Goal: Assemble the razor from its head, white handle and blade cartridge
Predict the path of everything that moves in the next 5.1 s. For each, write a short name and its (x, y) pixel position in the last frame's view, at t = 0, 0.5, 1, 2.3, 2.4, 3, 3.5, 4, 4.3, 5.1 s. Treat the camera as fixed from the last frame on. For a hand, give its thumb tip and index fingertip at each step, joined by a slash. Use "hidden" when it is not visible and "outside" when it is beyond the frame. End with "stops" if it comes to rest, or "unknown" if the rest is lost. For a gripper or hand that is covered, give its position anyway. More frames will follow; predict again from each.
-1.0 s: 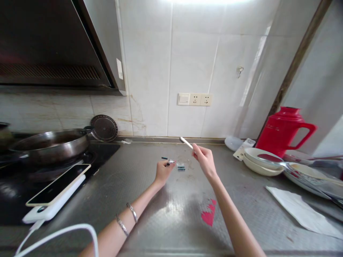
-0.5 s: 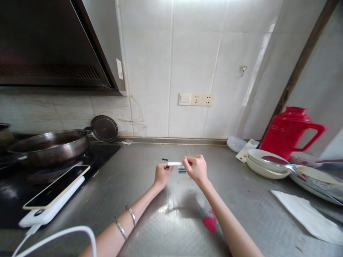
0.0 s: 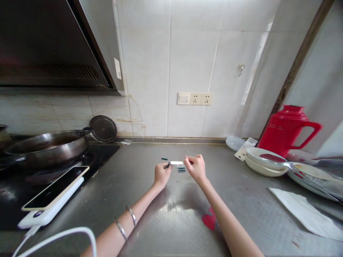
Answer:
black and silver razor handle: (167, 166) (164, 161) (172, 167) (173, 169) (173, 170) (173, 169) (173, 169) (169, 162) (166, 158) (168, 158)
white toothbrush: (180, 163) (185, 163) (186, 157) (187, 161) (184, 159) (180, 160) (181, 160) (187, 160) (193, 151) (178, 179)
left hand: (171, 165)/(167, 173) (170, 162)/(165, 169) (177, 162)/(175, 170) (177, 164)/(175, 173) (178, 165)/(176, 174) (178, 165)/(175, 173) (178, 165)/(176, 174) (175, 160)/(173, 169) (171, 157)/(170, 165) (172, 158)/(171, 166)
right hand: (187, 157)/(190, 169) (190, 157)/(193, 168) (188, 155)/(193, 168) (189, 157)/(195, 166) (188, 157)/(193, 165) (185, 157)/(190, 167) (186, 157)/(191, 167) (190, 157)/(195, 167) (197, 153)/(196, 160) (179, 171)/(180, 176)

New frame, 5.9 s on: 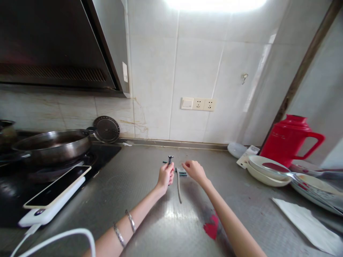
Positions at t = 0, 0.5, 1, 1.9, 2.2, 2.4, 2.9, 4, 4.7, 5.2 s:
black and silver razor handle: (170, 163) (169, 164) (169, 164) (171, 164) (176, 169) (176, 169) (176, 169) (178, 170) (171, 168) (171, 167)
green and black blade cartridge: (182, 173) (182, 173) (182, 172) (178, 163) (178, 159) (178, 159) (177, 160) (178, 160) (171, 153) (171, 151)
left hand: (175, 162)/(172, 170) (173, 163)/(171, 171) (173, 164)/(171, 171) (174, 168)/(175, 168) (180, 173)/(180, 173) (180, 173)/(180, 174) (181, 174)/(180, 174) (182, 173)/(181, 174) (173, 164)/(175, 161) (172, 163)/(176, 161)
right hand: (184, 165)/(185, 171) (183, 172)/(181, 173) (184, 171)/(182, 173) (181, 165)/(178, 163) (182, 161)/(181, 159) (182, 160)/(180, 159) (182, 161)/(179, 159) (182, 160)/(180, 160) (181, 161)/(178, 164) (173, 170)/(172, 175)

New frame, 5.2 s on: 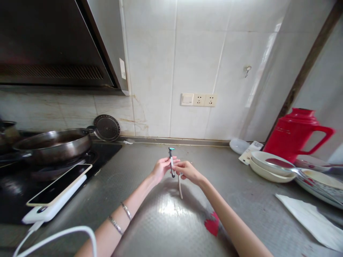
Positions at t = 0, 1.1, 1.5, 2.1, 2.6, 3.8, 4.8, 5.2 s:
black and silver razor handle: (171, 164) (173, 176) (173, 176) (173, 176) (173, 176) (173, 176) (173, 174) (174, 168)
green and black blade cartridge: (166, 159) (166, 159) (166, 159) (167, 157) (177, 163) (183, 168) stops
green and black blade cartridge: (171, 148) (172, 165) (172, 165) (172, 165) (172, 165) (172, 165) (172, 165) (172, 161)
left hand: (172, 160)/(176, 158) (159, 162)/(162, 159) (161, 159)/(162, 158) (165, 158)/(165, 158) (173, 165)/(174, 165) (170, 165)/(170, 166) (174, 178)/(171, 179) (174, 174)/(171, 175)
right hand: (173, 167)/(172, 172) (176, 172)/(178, 176) (189, 165)/(189, 169) (189, 163)/(189, 167) (182, 166)/(180, 163) (188, 169)/(187, 170) (189, 166)/(187, 168) (185, 164)/(183, 165)

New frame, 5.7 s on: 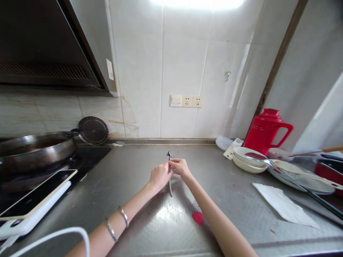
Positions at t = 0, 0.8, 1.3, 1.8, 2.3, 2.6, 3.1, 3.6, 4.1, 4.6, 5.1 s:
black and silver razor handle: (170, 163) (209, 171) stops
white toothbrush: (170, 183) (170, 178) (169, 173) (184, 174) (217, 165) (218, 172) (217, 172) (220, 177) stops
green and black blade cartridge: (174, 168) (174, 168) (174, 168) (174, 168) (174, 167) (173, 168) (173, 168) (186, 172) (200, 169) (220, 168) (221, 169)
green and black blade cartridge: (168, 153) (201, 161) stops
clear plastic cartridge case: (174, 168) (174, 168) (174, 168) (174, 168) (174, 167) (174, 168) (174, 168) (186, 172) (200, 169) (220, 168) (220, 169)
left hand: (171, 169)/(169, 168) (172, 178)/(169, 180) (169, 174)/(168, 177) (184, 175)/(182, 173) (174, 170)/(174, 165) (172, 171)/(173, 162) (172, 171)/(173, 162) (185, 178)/(186, 162) (183, 176)/(182, 162) (168, 168)/(168, 163) (164, 167)/(165, 162)
right hand: (168, 161)/(168, 162) (207, 168)/(206, 169) (204, 164)/(203, 163) (181, 167)/(181, 167) (212, 160)/(212, 165) (213, 167)/(214, 170) (214, 166)/(214, 169) (198, 180)/(192, 165) (206, 177)/(200, 166) (226, 173)/(219, 164) (226, 174)/(220, 163)

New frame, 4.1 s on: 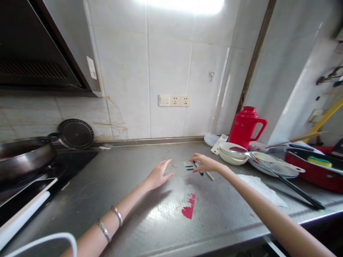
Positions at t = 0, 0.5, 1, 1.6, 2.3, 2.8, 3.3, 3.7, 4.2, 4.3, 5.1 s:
black and silver razor handle: (199, 169) (199, 169) (199, 169) (199, 169) (199, 169) (199, 169) (198, 168) (197, 168) (195, 162) (192, 159) (158, 163)
green and black blade cartridge: (189, 166) (208, 164) stops
green and black blade cartridge: (192, 159) (192, 159) (192, 159) (192, 159) (192, 159) (192, 159) (192, 159) (192, 159) (189, 157) (186, 153) (155, 157)
clear plastic cartridge case: (189, 166) (207, 164) stops
left hand: (172, 174)/(171, 161) (157, 168)/(158, 163) (154, 167)/(155, 162) (129, 170)/(129, 165) (124, 172)/(124, 168) (124, 172)/(124, 168) (124, 172)/(124, 167) (124, 172)/(124, 167) (124, 170)/(125, 166) (129, 168)/(130, 165) (165, 160)/(163, 168)
right hand: (194, 173)/(189, 163) (213, 168)/(207, 160) (213, 168)/(208, 159) (183, 164)/(182, 158) (180, 167)/(178, 168) (181, 167)/(178, 167) (188, 163)/(184, 160) (201, 167)/(201, 168) (200, 166)/(198, 167) (196, 162)/(195, 164) (165, 168)/(165, 170)

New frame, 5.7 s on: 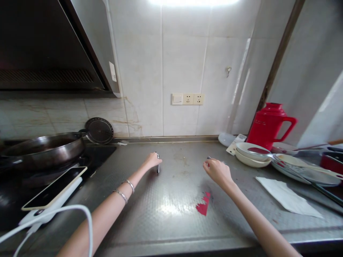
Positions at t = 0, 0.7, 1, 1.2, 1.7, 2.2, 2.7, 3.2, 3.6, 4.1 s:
white toothbrush: (210, 158) (218, 167) (217, 167) (205, 163) (170, 167) stops
green and black blade cartridge: (223, 165) (223, 165) (223, 165) (223, 165) (223, 165) (223, 165) (223, 165) (223, 164) (216, 160) (184, 168)
clear plastic cartridge case: (223, 165) (223, 165) (223, 165) (223, 165) (223, 165) (223, 165) (223, 165) (222, 164) (216, 160) (184, 168)
left hand: (160, 161)/(158, 162) (161, 166)/(158, 168) (161, 167)/(158, 169) (161, 167)/(159, 169) (162, 167)/(159, 169) (162, 166)/(159, 170) (159, 157)/(157, 162) (160, 156)/(159, 161) (163, 156)/(162, 158) (184, 175)/(182, 163)
right hand: (205, 163)/(206, 167) (219, 170)/(222, 171) (217, 169)/(220, 172) (205, 166)/(208, 171) (170, 169)/(172, 169) (168, 167)/(172, 169) (221, 163)/(211, 155) (230, 168)/(218, 158) (221, 165)/(213, 154) (191, 175)/(180, 160)

